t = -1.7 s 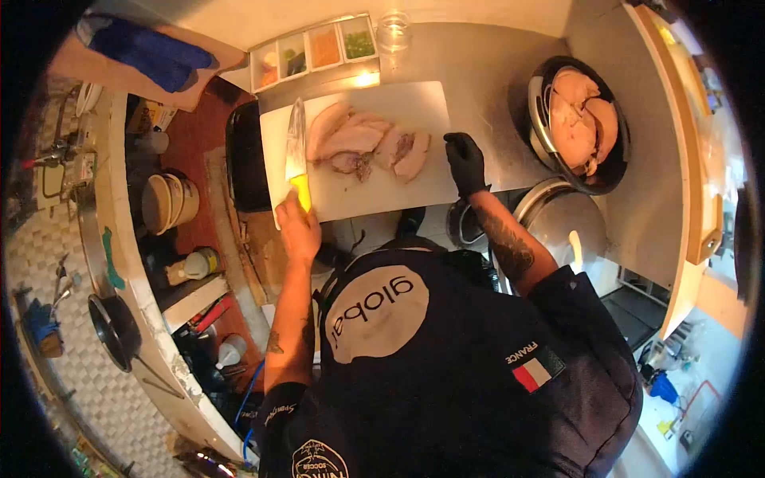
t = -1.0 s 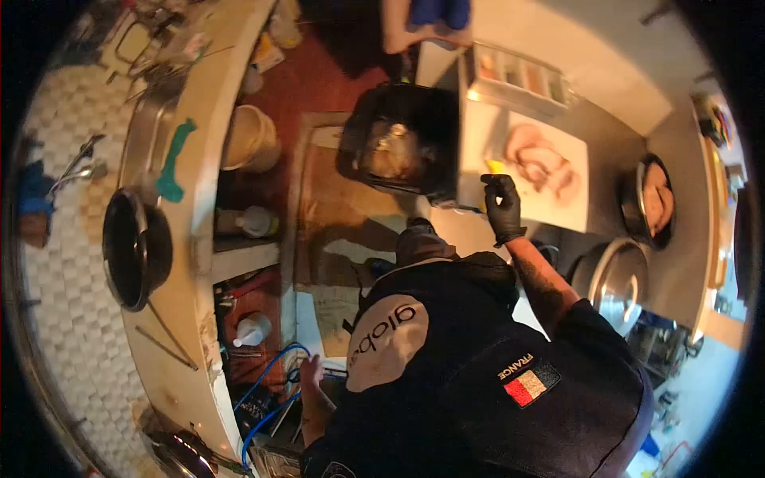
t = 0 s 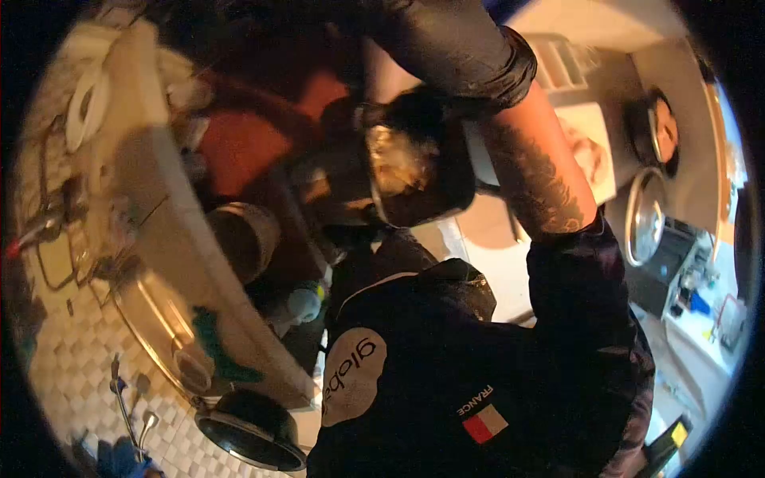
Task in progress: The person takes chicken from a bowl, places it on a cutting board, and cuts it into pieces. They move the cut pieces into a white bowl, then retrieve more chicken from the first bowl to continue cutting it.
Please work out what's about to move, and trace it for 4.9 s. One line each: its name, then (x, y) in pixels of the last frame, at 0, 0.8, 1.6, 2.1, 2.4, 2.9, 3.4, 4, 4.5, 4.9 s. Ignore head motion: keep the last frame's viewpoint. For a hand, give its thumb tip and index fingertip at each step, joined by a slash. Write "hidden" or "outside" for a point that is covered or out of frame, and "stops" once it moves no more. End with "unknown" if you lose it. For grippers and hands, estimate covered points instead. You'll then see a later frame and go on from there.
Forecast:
white plastic bowl: hidden (93, 104) (93, 104) (83, 103) (79, 102) (57, 104) (74, 89) hidden (212, 213) (552, 337)
small steel bowl: hidden (92, 105) (92, 105) (102, 99) (88, 91) (56, 140) (79, 179) stops
left hand: (317, 324)/(318, 324) (270, 309)/(276, 311) (71, 107)/(81, 115) (84, 104)/(93, 104) (67, 100)/(77, 93) (54, 132)/(51, 142) (86, 118)/(67, 129) unknown
right hand: outside (71, 95)/(79, 90) (138, 31)/(147, 26) (88, 57)/(97, 44) (98, 42)/(107, 43) (104, 29)/(113, 32) (110, 10)/(117, 10) (327, 98)/(317, 91) (519, 310)/(516, 280) (565, 344)/(566, 330)

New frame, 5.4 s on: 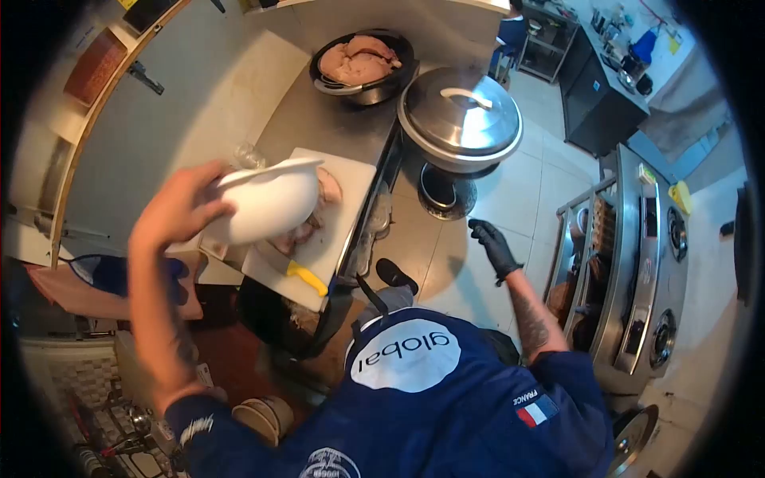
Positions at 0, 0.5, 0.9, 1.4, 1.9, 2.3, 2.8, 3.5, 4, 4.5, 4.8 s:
yellow-handled knife: (289, 265) (289, 265) (289, 265) (278, 260) (268, 278) (282, 279) (287, 324) (274, 282) (289, 269) (298, 285) (295, 278)
white plastic bowl: (261, 201) (294, 115) stops
small chicken slice: (273, 230) (273, 230) (273, 230) (273, 230) (273, 230) (273, 230) (280, 241) (271, 145) (294, 126) stops
left hand: (230, 210)/(223, 186) (303, 141)/(301, 132) (260, 226)/(250, 223) (305, 276)/(278, 283) (285, 298)/(269, 290) (288, 295)/(297, 295) (308, 335)/(316, 334) (293, 301)/(300, 302) (304, 286)/(306, 288) (314, 304)/(314, 306) (310, 300)/(309, 302)
right hand: (476, 229)/(470, 225) (464, 186)/(461, 182) (364, 150)/(361, 148) (295, 207)/(280, 200) (312, 209)/(296, 214) (288, 221)/(271, 221) (278, 237)/(269, 244) (251, 122)/(253, 131) (268, 155)/(266, 147) (320, 197)/(308, 209) (319, 201)/(301, 208)

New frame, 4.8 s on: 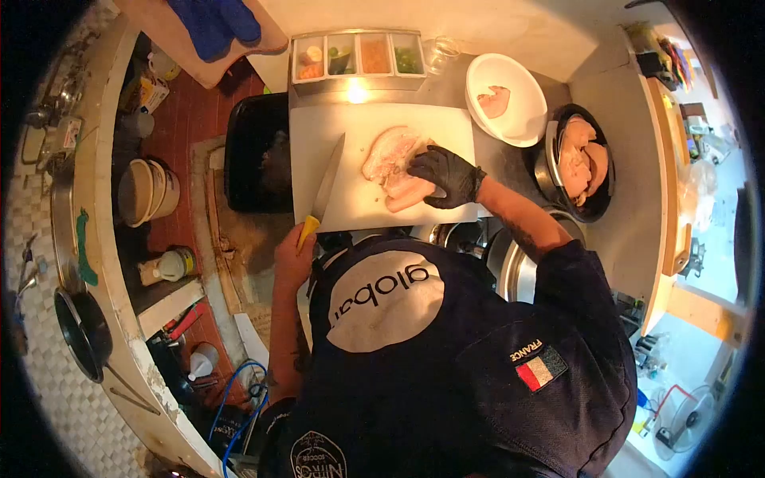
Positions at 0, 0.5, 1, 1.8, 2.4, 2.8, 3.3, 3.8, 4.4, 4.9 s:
yellow-handled knife: (323, 195) (312, 199) (309, 189) (262, 222) (324, 190) (339, 189) (327, 184) (339, 194) (346, 194) (345, 193)
long chicken slice: (387, 151) (383, 159) (446, 111) (315, 132) stops
long chicken slice: (406, 185) (406, 185) (406, 185) (406, 185) (406, 185) (400, 161) (428, 117) (319, 133) (325, 128) (325, 128)
chicken slice with dark meat: hidden (412, 192) (412, 192) (412, 192) (412, 192) (412, 192) (412, 192) (412, 192) (412, 192) (409, 155)
left hand: (311, 235)/(306, 227) (303, 241)/(297, 233) (304, 231)/(299, 224) (272, 262)/(270, 258) (286, 222)/(289, 220) (319, 219)/(319, 215) (317, 217)/(314, 214) (325, 223)/(319, 215) stops
right hand: (426, 188)/(411, 171) (396, 164)/(381, 146) (464, 106)/(449, 100) (352, 145)/(333, 136) (432, 173)/(428, 149) (409, 162)/(400, 149) (442, 115)/(424, 108) (329, 124)/(317, 111) (425, 193)/(407, 163) (418, 165)/(414, 153)

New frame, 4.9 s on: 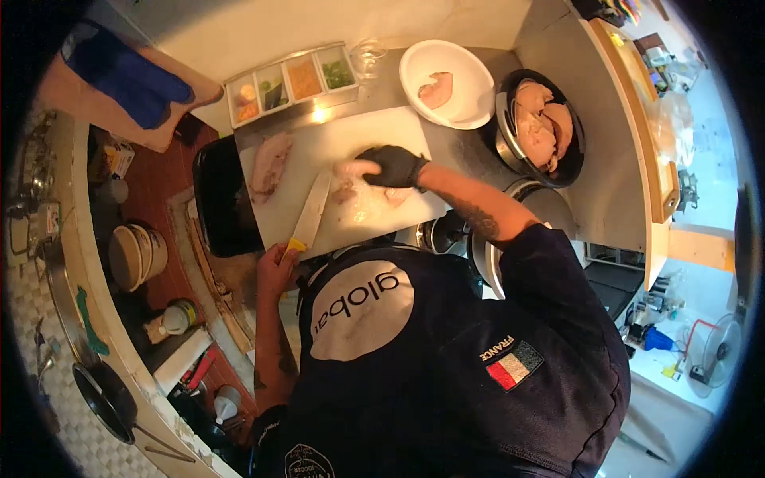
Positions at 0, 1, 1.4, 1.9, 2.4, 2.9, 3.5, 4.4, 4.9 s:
yellow-handled knife: (308, 220) (304, 219) (304, 220) (304, 217) (327, 225) (358, 208) (327, 164) (408, 156) (356, 188)
chicken slice with dark meat: (357, 168) (456, 100) stops
thick chicken chunk: (398, 192) (398, 192) (398, 192) (398, 192) (390, 174) (402, 168) (436, 83) stops
small dark chicken scrap: (344, 192) (331, 198) (439, 99) (467, 114) (467, 114) (467, 114) (467, 114) hidden hidden
left hand: (293, 250)/(294, 247) (291, 250)/(291, 247) (292, 250)/(290, 247) (293, 249)/(291, 247) (313, 254)/(309, 249) (346, 229)/(344, 224) (317, 205)/(312, 191) (412, 177)/(405, 162) (352, 229)/(345, 209)
right hand: (367, 177)/(362, 166) (346, 213)/(331, 199) (431, 109)/(428, 100) (412, 183)/(373, 165) (383, 191)/(383, 167) (385, 164)/(406, 146) (428, 123)/(439, 95) (477, 82)/(485, 71) (523, 101)/(526, 97)

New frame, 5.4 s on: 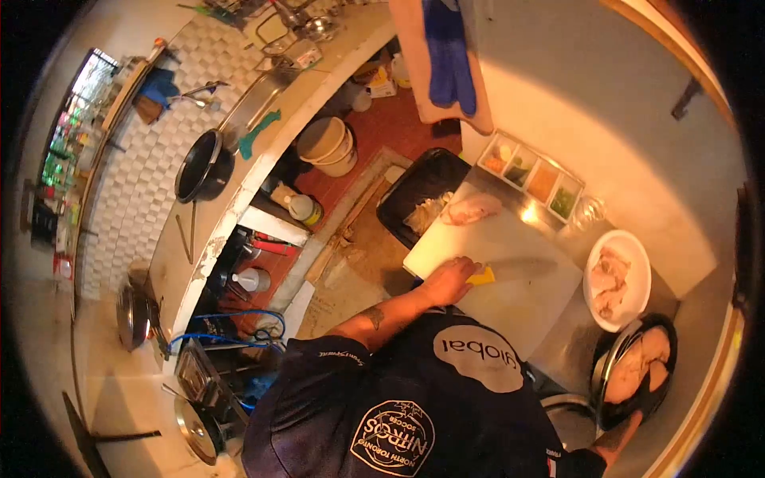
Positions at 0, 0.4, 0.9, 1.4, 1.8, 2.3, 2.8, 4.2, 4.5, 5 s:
long chicken slice: (475, 212) (475, 212) (475, 212) (475, 212) (475, 212) (461, 217) (464, 219) (468, 196) (462, 194) (466, 201)
left hand: (468, 285)/(477, 263) (384, 282)/(374, 264) (363, 310)/(347, 292) (286, 240)/(267, 236) (215, 182)/(201, 174) (225, 202)/(210, 202) (298, 319)/(281, 311) (277, 246)/(275, 238) (316, 277)/(313, 266) (309, 297)/(304, 294)
right hand: (634, 364)/(639, 363) (632, 360)/(638, 359) (633, 360)/(639, 358) (637, 390)/(645, 390) (560, 342)/(573, 337) (449, 219)/(453, 209) (456, 227)/(455, 212) (456, 197)/(468, 188) (454, 189)/(466, 184) (459, 200)/(471, 172)

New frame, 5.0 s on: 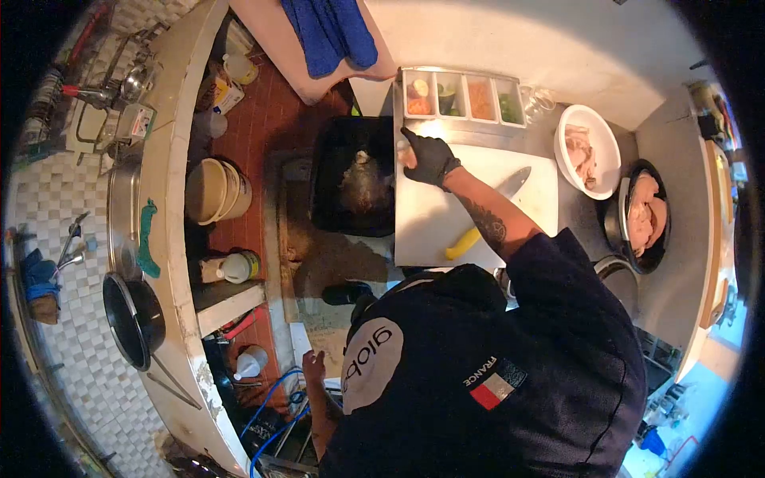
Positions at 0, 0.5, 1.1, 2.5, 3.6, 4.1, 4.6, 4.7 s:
long chicken slice: (405, 155) (459, 168) (217, 185) (188, 290) hidden hidden hidden hidden
long chicken slice: (409, 159) (469, 176) (189, 219) (153, 284) hidden hidden hidden hidden
left hand: (322, 349)/(313, 349) (304, 339)/(298, 335) (290, 353)/(286, 356) (276, 363)/(277, 364) (439, 190)/(435, 191) (479, 248)/(477, 214) (477, 244)/(475, 205) (479, 242)/(478, 203)
right hand: (408, 165)/(403, 129) (477, 132)/(471, 107) (122, 220)/(124, 215) (196, 216)/(195, 205) (587, 254)/(587, 246) (653, 221)/(666, 214) (659, 222)/(665, 212) (660, 222)/(667, 212)

